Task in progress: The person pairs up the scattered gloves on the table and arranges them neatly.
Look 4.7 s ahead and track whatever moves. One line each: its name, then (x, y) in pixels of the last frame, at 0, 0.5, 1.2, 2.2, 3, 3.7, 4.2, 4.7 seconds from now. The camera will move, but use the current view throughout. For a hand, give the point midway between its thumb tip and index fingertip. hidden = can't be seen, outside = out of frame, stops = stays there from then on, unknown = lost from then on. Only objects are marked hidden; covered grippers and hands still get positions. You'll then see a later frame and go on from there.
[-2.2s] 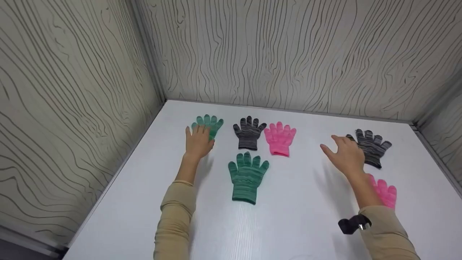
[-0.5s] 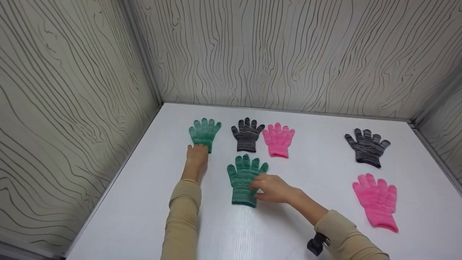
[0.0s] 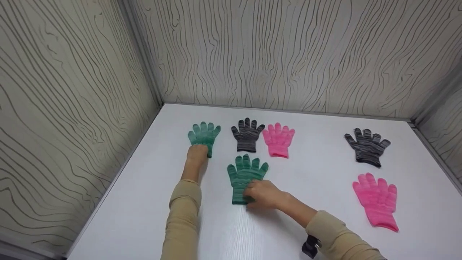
green knit glove: (204, 139) (203, 140) (202, 142) (207, 149) (216, 149) (228, 166) (229, 171) (230, 176)
green knit glove: (246, 178) (247, 180) (248, 181) (257, 168) (265, 163) (275, 161) stops
right hand: (252, 207) (253, 206) (254, 204) (272, 181) (281, 172) (292, 165) (295, 164) (295, 162)

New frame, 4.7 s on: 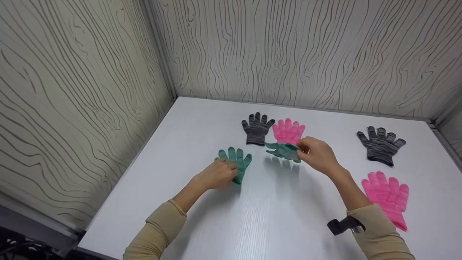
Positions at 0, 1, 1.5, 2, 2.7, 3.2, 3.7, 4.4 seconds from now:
green knit glove: (237, 165) (236, 174) (237, 173) (237, 174) (235, 184) (231, 185) (231, 185) hidden
green knit glove: (284, 152) (272, 142) (251, 144) (244, 138) (231, 164) (233, 164) (234, 168) (235, 173)
left hand: (239, 182) (242, 202) (242, 203) (240, 205) (232, 194) (223, 174) stops
right hand: (302, 155) (290, 147) (269, 146) (258, 140) (245, 159) (243, 170) (239, 183) (238, 195)

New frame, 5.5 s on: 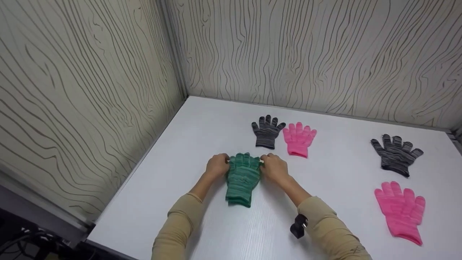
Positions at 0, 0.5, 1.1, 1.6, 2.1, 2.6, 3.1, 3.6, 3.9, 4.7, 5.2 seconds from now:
left hand: (234, 168) (236, 165) (230, 172) (231, 172) (231, 175) (230, 177) (232, 174) (232, 177) (231, 174) (246, 188) (246, 189)

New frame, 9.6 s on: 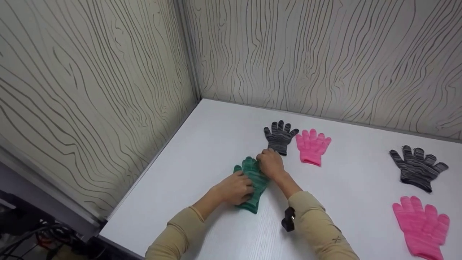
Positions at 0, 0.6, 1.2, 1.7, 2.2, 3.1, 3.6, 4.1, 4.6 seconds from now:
left hand: (256, 200) (256, 201) (255, 200) (255, 201) (256, 200) (251, 186) (249, 166) (254, 165) (253, 162)
right hand: (264, 165) (257, 168) (261, 167) (265, 166) (264, 168) (266, 177) (259, 196) (259, 198) (259, 200)

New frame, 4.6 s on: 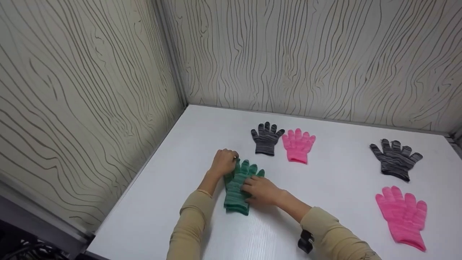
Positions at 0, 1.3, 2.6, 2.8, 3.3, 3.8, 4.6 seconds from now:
left hand: (242, 164) (241, 167) (242, 174) (242, 175) (241, 176) (241, 175) (246, 197)
right hand: (249, 201) (249, 201) (244, 212) (244, 212) (246, 207) (245, 215) (254, 193)

